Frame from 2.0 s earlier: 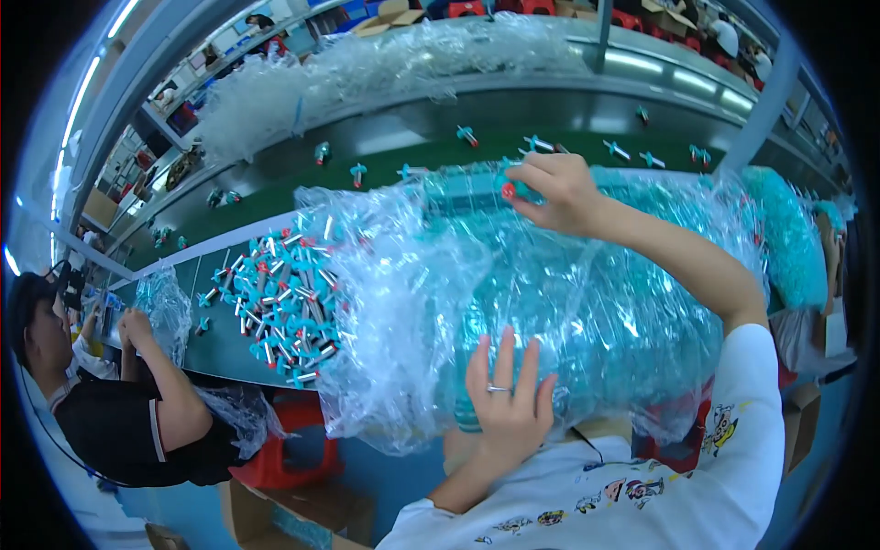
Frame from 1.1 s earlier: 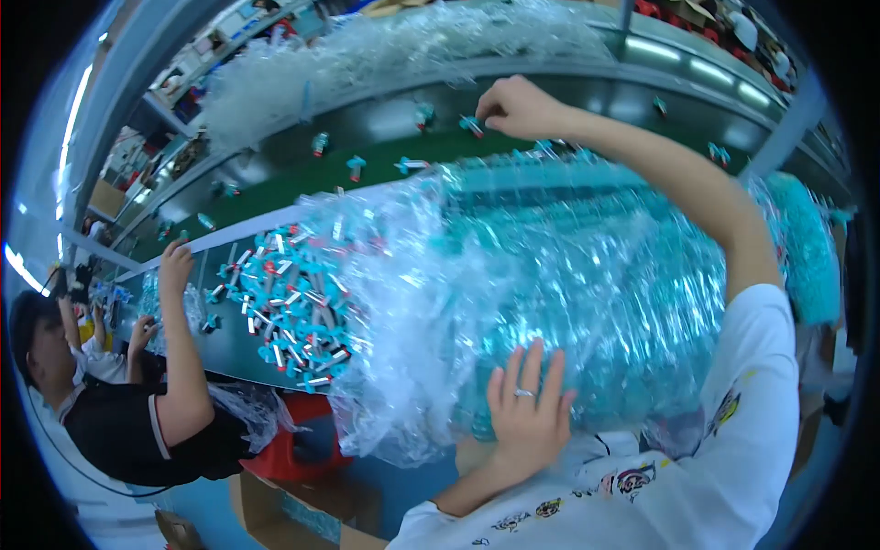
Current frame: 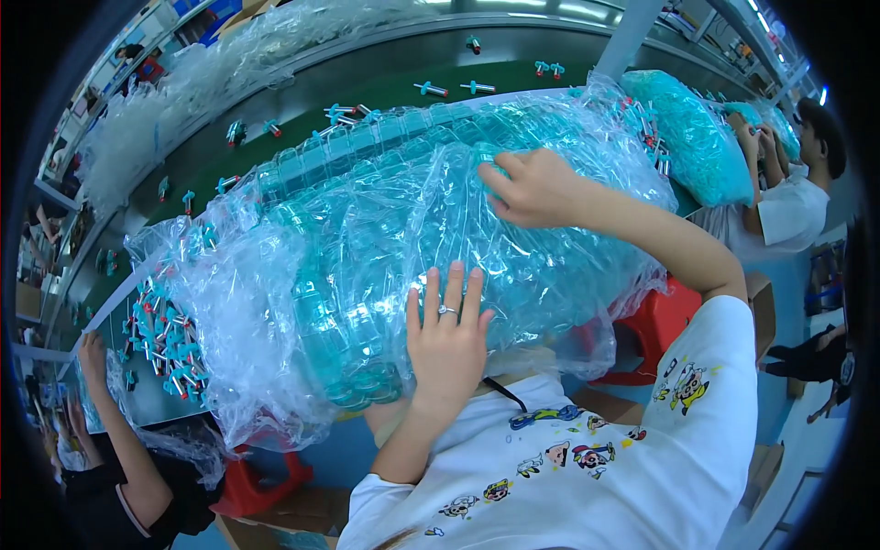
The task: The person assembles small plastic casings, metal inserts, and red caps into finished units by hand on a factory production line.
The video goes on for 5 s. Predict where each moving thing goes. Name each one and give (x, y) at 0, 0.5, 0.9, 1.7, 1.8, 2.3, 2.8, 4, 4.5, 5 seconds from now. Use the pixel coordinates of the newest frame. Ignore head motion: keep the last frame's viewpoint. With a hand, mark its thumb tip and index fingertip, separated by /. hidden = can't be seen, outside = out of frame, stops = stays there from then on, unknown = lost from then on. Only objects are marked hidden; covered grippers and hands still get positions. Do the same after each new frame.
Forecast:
clear teal plastic casing: hidden hidden hidden (410, 332) (386, 342) (396, 372) (399, 376) (394, 332) (438, 346) (438, 353)
metal insert with teal collar and red cap: hidden hidden hidden hidden hidden hidden (336, 116) (437, 271) (483, 322) (470, 344)
clear plastic wrap over teal casings: (461, 247) (456, 239) (447, 239) (418, 241) stops
left hand: (483, 313)/(478, 275) (491, 309)/(491, 267) (490, 310)/(490, 271) (448, 341)/(384, 265) (419, 354)/(372, 282) (414, 383)/(395, 341) (422, 382)/(400, 341) (438, 350)/(388, 303) (458, 358)/(415, 324) (447, 360)/(412, 333)
right hand: (499, 200)/(488, 175) (530, 159)/(530, 153) (526, 162)/(521, 157) (429, 333)/(401, 313) (407, 330)/(381, 315) (337, 115)/(326, 111) (345, 126)/(339, 123) (454, 289)/(441, 266) (499, 335)/(486, 310) (482, 356)/(475, 335)

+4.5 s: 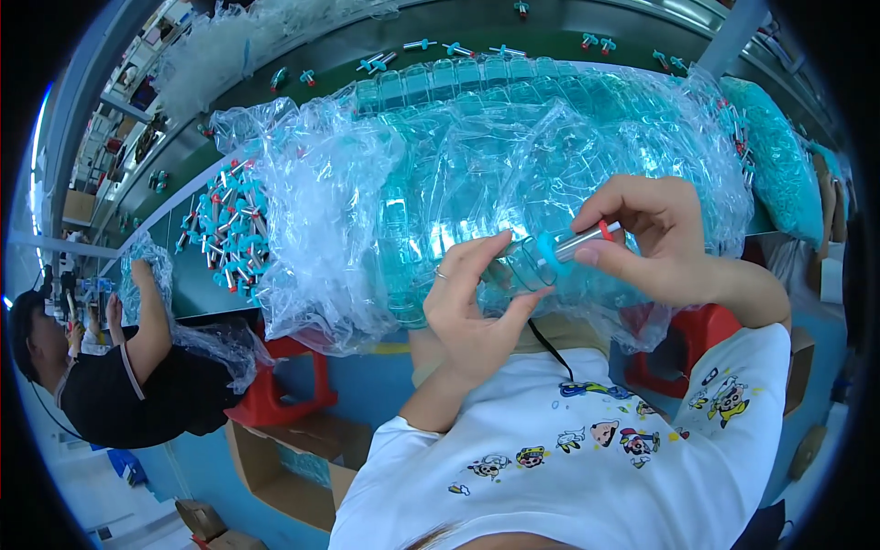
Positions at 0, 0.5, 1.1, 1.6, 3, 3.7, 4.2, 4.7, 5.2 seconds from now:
clear teal plastic casing: (520, 267) (516, 273) (507, 275) (485, 276) (481, 292) (477, 294) (476, 295) (484, 285) (493, 284)
metal insert with teal collar and red cap: (575, 243) (554, 260) (527, 254) (483, 268) (475, 288) (465, 289) (463, 290) (480, 279) (512, 278)
left hand: (535, 286)/(504, 237) (524, 285)/(501, 242) (539, 291)/(506, 243) (532, 289)/(504, 240) (543, 304)/(508, 246) (546, 304)/(509, 251) (547, 305)/(509, 252) (540, 302)/(506, 248) (539, 308)/(504, 250)
right hand: (587, 260)/(580, 232) (569, 275)/(567, 251) (551, 259)/(546, 238) (558, 245)/(536, 244) (558, 270)/(548, 247) (541, 268)/(538, 254) (542, 268)/(535, 256) (541, 273)/(525, 255) (533, 299)/(518, 259)

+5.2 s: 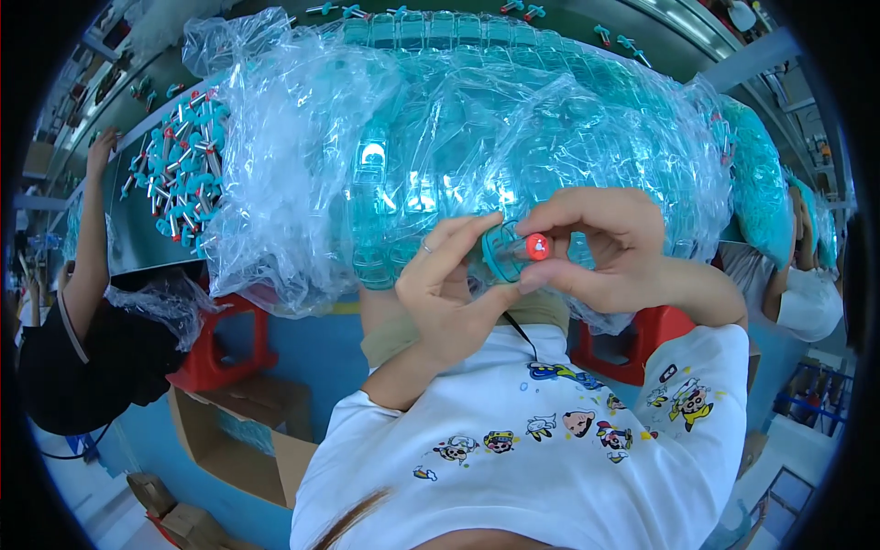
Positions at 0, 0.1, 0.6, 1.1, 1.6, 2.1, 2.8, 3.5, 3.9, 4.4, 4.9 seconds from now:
clear teal plastic casing: (503, 253) (511, 249) (527, 242) (527, 232) (540, 193) (566, 96) (487, 36) outside outside stops
metal insert with teal collar and red cap: (524, 249) (531, 245) (539, 237) (538, 226) (554, 185) (592, 67) (519, 28) outside outside stops
left hand: (525, 282)/(498, 214) (528, 282)/(501, 216) (527, 276)/(496, 211) (522, 260)/(487, 201) (521, 229)/(484, 169) (540, 193)/(472, 97) (505, 170)/(465, 99) (496, 227)/(491, 177) (488, 225)/(482, 177) (552, 235)/(561, 195) (580, 236)/(585, 188)
right hand: (532, 273)/(522, 227) (532, 268)/(524, 229) (520, 256)/(526, 239) (515, 241)/(520, 230) (519, 218)/(518, 187) (557, 123)/(528, 92) (531, 120)/(510, 74) (360, 4)/outside outside (671, 176)/(666, 155) (618, 117)/(603, 108)

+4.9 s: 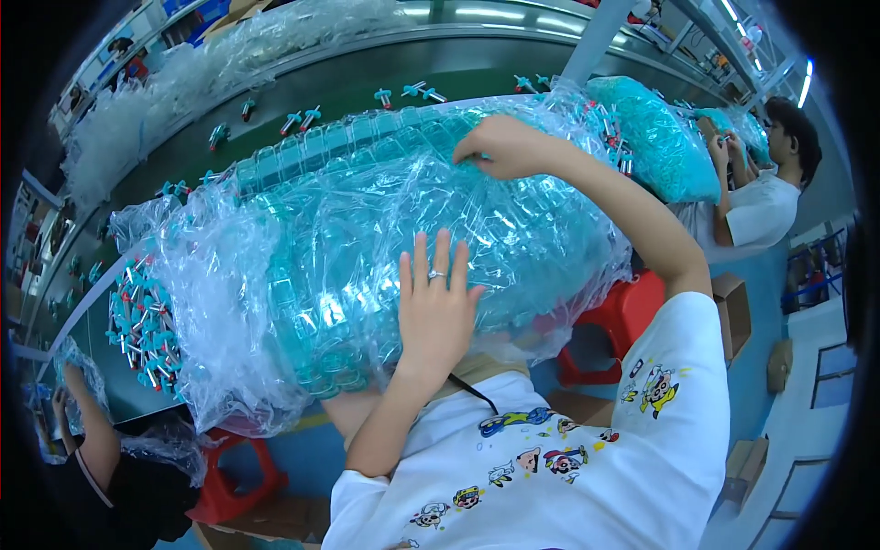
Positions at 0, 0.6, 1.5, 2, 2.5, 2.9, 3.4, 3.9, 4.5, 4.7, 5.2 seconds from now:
clear teal plastic casing: hidden (526, 25) (393, 352) (367, 330) (336, 336) (296, 331) (273, 343) (320, 338) (346, 350) (353, 357) (399, 382)
metal insert with teal collar and red cap: hidden hidden hidden hidden hidden hidden (371, 105) (371, 105) (362, 85) (319, 71) (491, 355)
clear plastic wrap over teal casings: (419, 247) (419, 247) (419, 247) (420, 252) (410, 246) (424, 235) (423, 235) (399, 242) stops
left hand: (477, 287)/(463, 245) (472, 272)/(463, 228) (430, 342)/(391, 318) (395, 319)/(362, 296) (374, 320)/(335, 305) (324, 326)/(299, 309) (259, 344)/(270, 318) (348, 343)/(328, 320) (394, 364)/(338, 308) (399, 368)/(339, 330) (415, 402)/(383, 352)
right hand: (479, 162)/(464, 160) (536, 27)/(534, 29) (520, 263)/(524, 219) (633, 170)/(646, 175) (647, 29)/(661, 27) (619, 95)/(637, 95) (627, 127)/(620, 110) (396, 103)/(396, 95) (381, 95)/(389, 91) (397, 88)/(395, 86) (495, 367)/(491, 332)

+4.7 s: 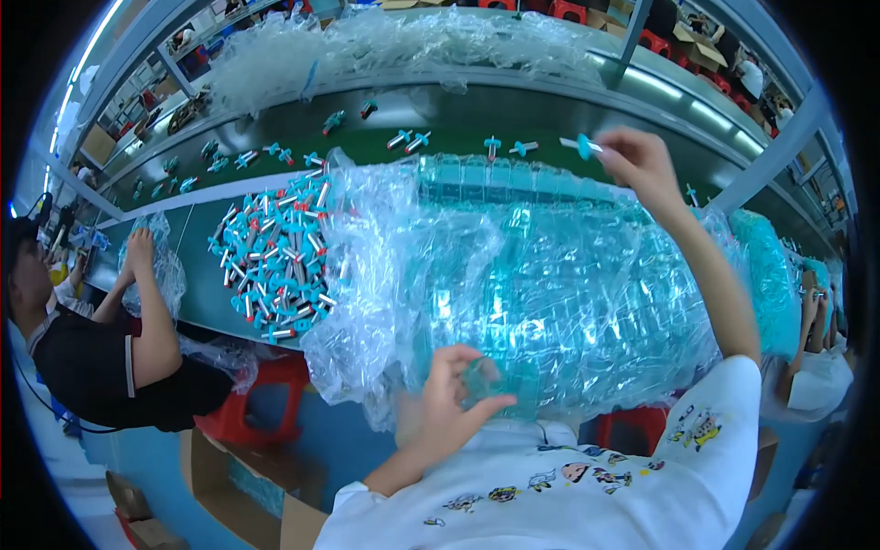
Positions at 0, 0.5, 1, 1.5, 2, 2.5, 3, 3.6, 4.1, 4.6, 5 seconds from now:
clear teal plastic casing: (480, 379) (514, 414) (506, 430) (514, 443) (519, 467) (515, 467) (514, 467) (517, 469) (512, 448) (523, 435) (555, 399)
metal insert with teal collar and red cap: (591, 148) (599, 422) (547, 427) (552, 448) (551, 469) (538, 469) (535, 472) (533, 472) (529, 455) (537, 437) (579, 399)
left hand: (513, 403)/(480, 353) (511, 436)/(511, 386) (508, 453)/(506, 405) (515, 473)/(520, 426) (525, 501)/(524, 450) (523, 499)/(520, 450) (520, 499)/(524, 448) (524, 499)/(524, 449) (513, 476)/(511, 429) (522, 464)/(514, 413) (547, 418)/(542, 355)
right hand: (600, 163)/(596, 158) (600, 433)/(612, 405) (558, 437)/(561, 418) (562, 458)/(566, 442) (560, 471)/(564, 456) (544, 478)/(551, 458) (540, 480)/(549, 459) (542, 477)/(548, 457) (533, 469)/(536, 434) (536, 450)/(542, 429) (561, 402)/(567, 385)

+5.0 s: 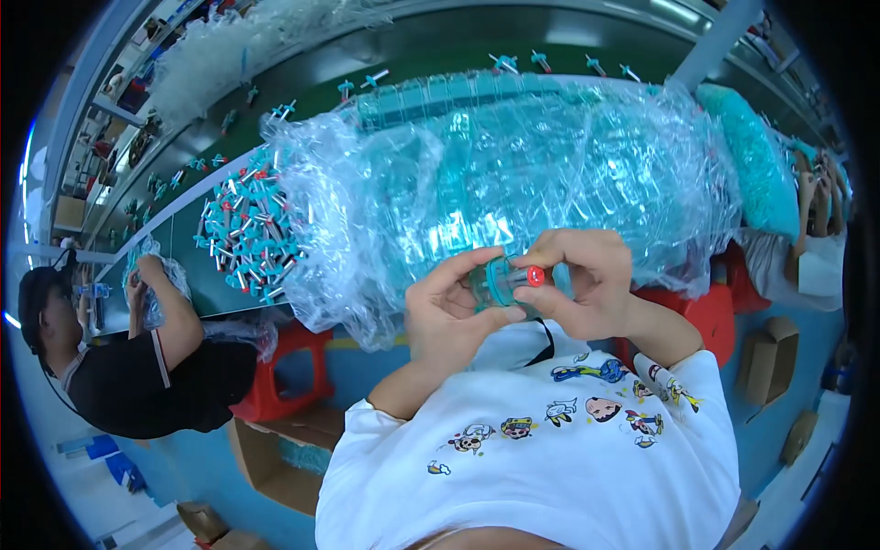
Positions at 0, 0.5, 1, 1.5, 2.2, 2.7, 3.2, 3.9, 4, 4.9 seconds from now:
clear teal plastic casing: (498, 282) (427, 39) (388, 37) stops
metal insert with teal collar and red cap: (524, 278) (442, 28) (391, 43) stops
left hand: (519, 312)/(497, 247) (480, 245)/(451, 191) (474, 262)/(462, 221) (464, 249)/(459, 217) (455, 241)/(453, 211) (473, 246)/(461, 205) (474, 259)/(461, 218) (480, 253)/(465, 211) (480, 252)/(465, 210) (474, 245)/(456, 204)
right hand: (524, 291)/(525, 271) (445, 44)/(450, 44) (430, 45)/(436, 49) (556, 282)/(551, 263) (535, 292)/(524, 267) (509, 245)/(494, 207) (510, 263)/(494, 236) (513, 250)/(502, 219) (514, 249)/(503, 218) (518, 299)/(494, 268)

